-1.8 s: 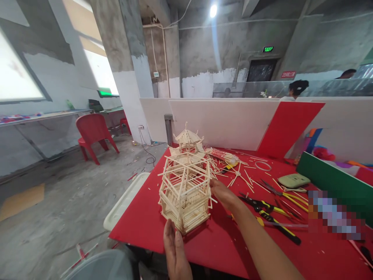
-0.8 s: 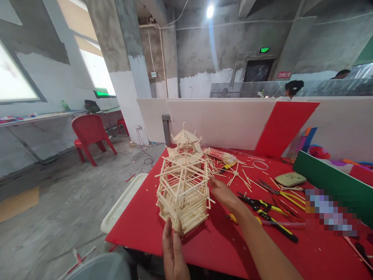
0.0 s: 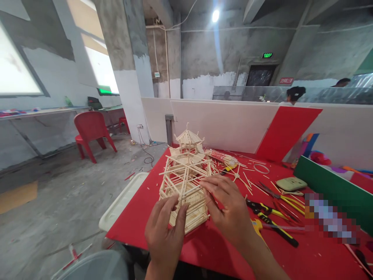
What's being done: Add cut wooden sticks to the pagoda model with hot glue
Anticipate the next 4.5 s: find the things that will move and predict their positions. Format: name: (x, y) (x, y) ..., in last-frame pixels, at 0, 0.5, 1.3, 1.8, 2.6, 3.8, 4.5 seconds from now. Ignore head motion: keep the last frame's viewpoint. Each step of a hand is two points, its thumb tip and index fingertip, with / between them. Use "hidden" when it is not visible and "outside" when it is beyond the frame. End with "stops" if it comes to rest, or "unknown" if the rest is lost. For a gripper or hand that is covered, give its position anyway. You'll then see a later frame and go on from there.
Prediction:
left hand: (182, 204)/(180, 197) (181, 202)/(181, 200) (181, 203)/(183, 204) (180, 204)/(182, 203) (176, 206)/(176, 199) (179, 201)/(179, 199) (172, 200)/(176, 215)
right hand: (209, 192)/(199, 183) (204, 195)/(191, 184) (204, 196)/(191, 184) (206, 197)/(192, 185) (196, 202)/(191, 179) (197, 202)/(187, 186) (196, 202)/(186, 186)

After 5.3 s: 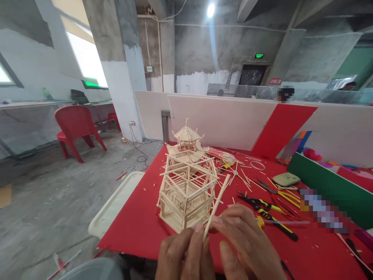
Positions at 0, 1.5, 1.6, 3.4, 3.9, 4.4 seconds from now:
hexagonal wooden stick pagoda frame: (187, 193) (187, 193) (187, 193) (171, 196) (177, 195) (184, 194)
right hand: (224, 233)/(210, 223) (225, 207)/(217, 190) (222, 215)/(213, 193) unknown

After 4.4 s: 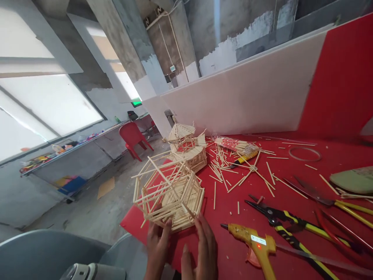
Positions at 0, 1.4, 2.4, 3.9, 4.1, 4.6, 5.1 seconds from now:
hexagonal wooden stick pagoda frame: (170, 196) (169, 195) (169, 195) (168, 204) stops
thin wooden stick: hidden hidden hidden (137, 197) (143, 193) (141, 193) (129, 193)
left hand: (168, 219)/(167, 213) (205, 265)/(214, 263) (227, 229)/(229, 221) (130, 197)/(136, 196) (132, 195)/(138, 195) (133, 191)/(139, 189) (134, 187)/(141, 187)
right hand: (192, 245)/(197, 221) (215, 189)/(219, 184) unknown

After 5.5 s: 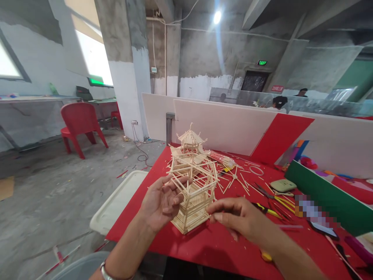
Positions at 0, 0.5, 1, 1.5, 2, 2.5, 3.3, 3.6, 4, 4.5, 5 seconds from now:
thin wooden stick: (188, 185) (191, 184) (193, 179) stops
right hand: (212, 216)/(207, 215) (204, 213)/(195, 188) (204, 210)/(194, 190) (206, 208)/(194, 188) (208, 209)/(197, 183) (207, 211)/(197, 187) (208, 209)/(198, 186) stops

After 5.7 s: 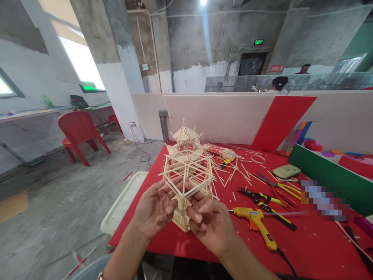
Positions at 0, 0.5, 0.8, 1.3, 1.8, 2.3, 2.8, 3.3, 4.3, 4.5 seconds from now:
yellow hot glue gun: (254, 219) (254, 219) (254, 219) (254, 219) (254, 219) (254, 219) (252, 218) (254, 176) (198, 165) (198, 165)
right hand: (200, 212)/(190, 185) (201, 212)/(189, 187) (201, 213)/(190, 184) (201, 214)/(189, 184) (201, 214)/(191, 190) (237, 221)/(231, 211) (252, 227)/(257, 223) (255, 194)/(251, 181) (213, 172)/(210, 160) (214, 171)/(210, 161)

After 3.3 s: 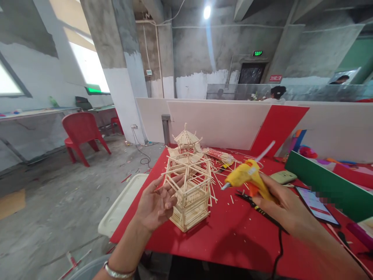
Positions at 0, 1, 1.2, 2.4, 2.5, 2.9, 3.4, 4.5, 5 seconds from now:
yellow hot glue gun: (248, 176) (197, 162) (197, 162) (198, 163) (197, 163) (199, 155) (194, 158) (186, 167) (184, 173)
right hand: (250, 194)/(247, 183) (212, 172)/(210, 162) (213, 172)/(210, 163) (214, 171)/(211, 163) (214, 171)/(210, 161) (215, 159)/(214, 150) (213, 160)/(210, 152) (212, 166)/(209, 162) (209, 168)/(206, 163)

